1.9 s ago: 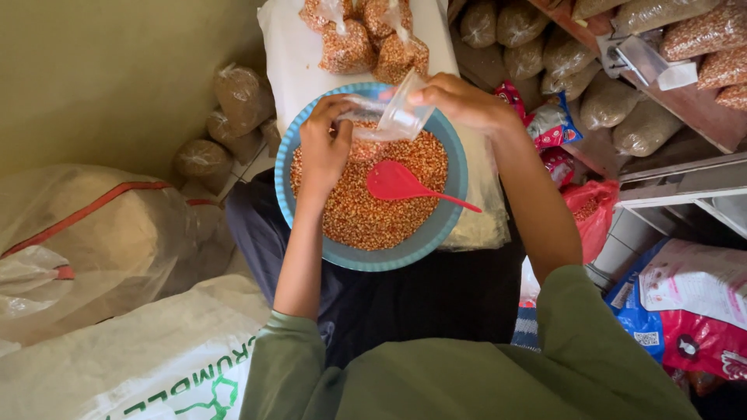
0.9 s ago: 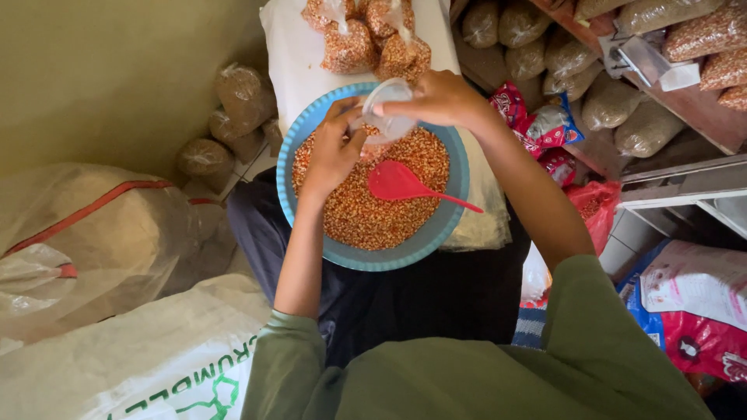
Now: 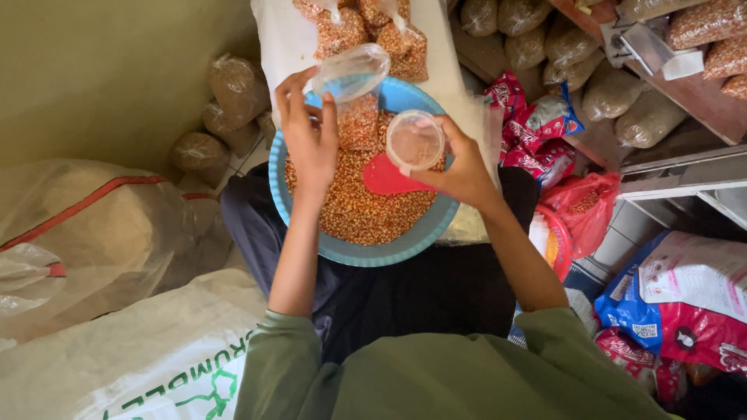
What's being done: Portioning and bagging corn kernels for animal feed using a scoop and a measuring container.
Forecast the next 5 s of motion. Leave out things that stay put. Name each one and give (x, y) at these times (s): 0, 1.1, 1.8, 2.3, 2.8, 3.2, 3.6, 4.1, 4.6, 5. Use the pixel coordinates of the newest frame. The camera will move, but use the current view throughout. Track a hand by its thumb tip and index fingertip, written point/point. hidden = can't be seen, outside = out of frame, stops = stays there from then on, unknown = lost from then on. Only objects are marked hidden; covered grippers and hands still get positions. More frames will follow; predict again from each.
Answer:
clear plastic measuring cup: (416, 141) (296, 132) (349, 158) (361, 169) (363, 167) stops
red plastic scoop: (392, 177) (385, 196) (428, 146) (420, 156) (417, 146) (410, 166) (402, 156) (400, 171) (419, 150) (421, 145)
left hand: (325, 93)/(320, 73) (331, 135)/(254, 112) (379, 184)/(345, 138) (375, 194)/(362, 151) (383, 190)/(367, 146) (376, 187)/(357, 143) (382, 191)/(364, 146) (380, 188)/(361, 141) (384, 190)/(363, 145) (387, 189)/(364, 141)
right hand: (403, 171)/(416, 132) (414, 209)/(413, 208) (461, 175)/(448, 148) (453, 180)/(441, 162) (449, 173)/(439, 154) (437, 180)/(428, 181) (434, 180)/(424, 162) (424, 195)/(411, 178) (455, 180)/(441, 158) (447, 172)/(440, 153)

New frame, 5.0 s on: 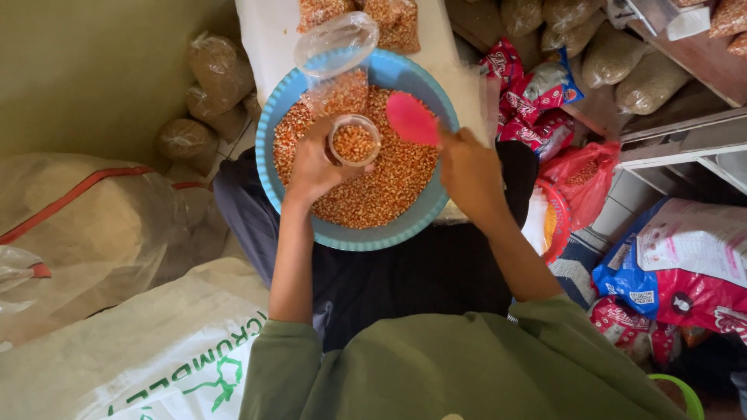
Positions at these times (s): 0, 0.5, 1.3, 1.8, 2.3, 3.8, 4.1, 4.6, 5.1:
red plastic scoop: (414, 120) (413, 134) (388, 160) (417, 126) (412, 123) (386, 128) (382, 130) (405, 149) (410, 136)
left hand: (381, 169)/(353, 119) (369, 160)/(341, 116) (375, 158)/(340, 113) (376, 158)/(340, 113) (374, 165)/(341, 116) (382, 172)/(352, 126) (382, 173)/(352, 123) (377, 159)/(339, 109) (375, 153)/(332, 114)
right hand: (443, 148)/(435, 128) (451, 160)/(436, 146) (410, 176)/(400, 170) (458, 153)/(440, 134) (444, 154)/(432, 128) (427, 157)/(406, 136) (424, 159)/(408, 134) (439, 164)/(425, 152) (445, 156)/(437, 141)

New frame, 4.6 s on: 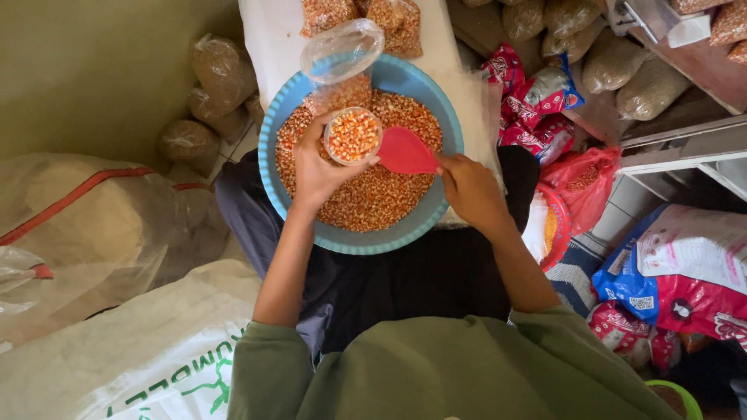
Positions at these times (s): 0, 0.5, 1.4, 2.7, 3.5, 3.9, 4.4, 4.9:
clear plastic measuring cup: (353, 135) (350, 134) (360, 140) (364, 137) (381, 148) (402, 148) (404, 146) (395, 130)
red plastic scoop: (407, 152) (413, 138) (404, 123) (413, 123) (402, 130) stops
open clear plastic bag of corn: (342, 71) (342, 71) (342, 71) (342, 71) (342, 71) (342, 71) (359, 103) (352, 109)
left hand: (379, 162)/(342, 112) (378, 156)/(335, 117) (385, 166)/(360, 117) (385, 166)/(362, 117) (398, 183)/(376, 124) (340, 73)/(322, 74) (379, 112)/(376, 104) (374, 121)/(369, 96)
right hand: (442, 167)/(427, 155) (448, 160)/(439, 144) (437, 162)/(425, 140) (436, 166)/(425, 143) (372, 176)/(389, 123) (389, 172)/(411, 120) (385, 172)/(412, 115) (386, 160)/(401, 109)

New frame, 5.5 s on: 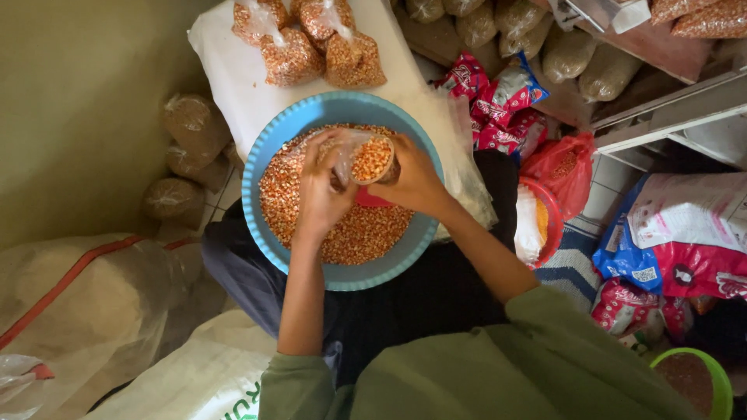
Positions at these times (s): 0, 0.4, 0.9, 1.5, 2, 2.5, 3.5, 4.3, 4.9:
clear plastic measuring cup: (373, 161) (373, 155) (371, 150) (363, 142) (349, 141) (359, 139) (400, 171) (344, 162) (365, 185)
red plastic scoop: (376, 197) (376, 197) (376, 197) (376, 197) (376, 197) (376, 197) (376, 197) (378, 199) (394, 189)
open clear plastic bag of corn: (341, 155) (344, 155) (344, 158) (340, 155) (330, 157) (332, 148) (341, 154) (366, 151) (350, 158)
left hand: (350, 172)/(350, 148) (358, 183)/(357, 146) (364, 177)/(357, 149) (362, 171)/(335, 126) (353, 171)/(323, 127) (346, 161)/(322, 127) (333, 150)/(323, 149) (375, 183)/(327, 140) (389, 215)/(357, 157)
right hand: (356, 188)/(371, 138) (358, 189)/(371, 141) (366, 183)/(379, 148) (361, 168)/(359, 125) (385, 154)/(339, 103) (372, 147)/(351, 127) (386, 195)/(409, 141) (403, 207)/(412, 208) (405, 179)/(422, 192)

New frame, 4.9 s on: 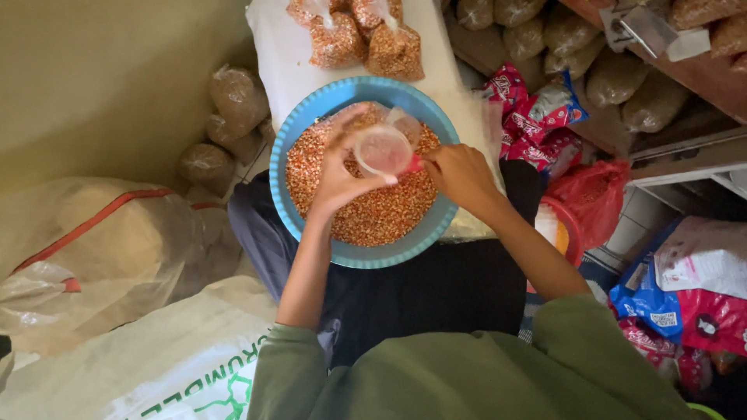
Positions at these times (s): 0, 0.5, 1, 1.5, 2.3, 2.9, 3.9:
clear plastic measuring cup: (383, 153) (384, 130) (338, 125) (331, 109) (296, 120) (363, 167) (365, 172)
red plastic scoop: (411, 165) (402, 186) (405, 183) (405, 183) (344, 186) (422, 156) (413, 169)
open clear plastic bag of corn: (373, 124) (390, 123) (370, 118) (364, 104) stops
left hand: (401, 185)/(380, 125) (403, 155)/(389, 118) (319, 136)/(335, 94) (350, 127)/(325, 89) (325, 134)/(280, 106) (382, 191)/(361, 145) (380, 198)/(370, 150)
right hand: (424, 161)/(439, 177) (430, 185)/(445, 191) (398, 118)/(394, 118) (384, 109)/(387, 69) (376, 192)/(366, 188) (455, 187)/(442, 169) (441, 196)/(428, 183)

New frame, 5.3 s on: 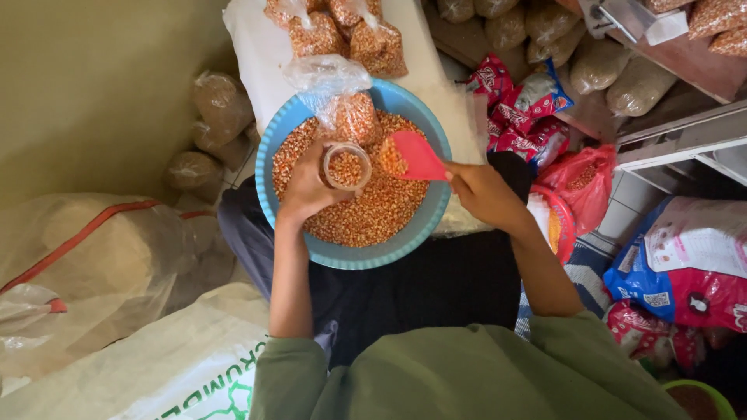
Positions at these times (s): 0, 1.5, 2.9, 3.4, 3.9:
clear plastic measuring cup: (345, 167) (346, 165) (339, 157) (347, 163) (335, 150)
red plastic scoop: (413, 156) (402, 160) (387, 177) (379, 150) (383, 183)
left hand: (364, 195)/(344, 147) (363, 191)/(342, 142) (359, 180)/(330, 132) (364, 187)/(341, 140) (356, 168)/(324, 126)
right hand: (450, 177)/(430, 160) (431, 183)/(427, 176) (416, 187)/(404, 186) (417, 173)/(401, 151) (405, 200)/(395, 196)

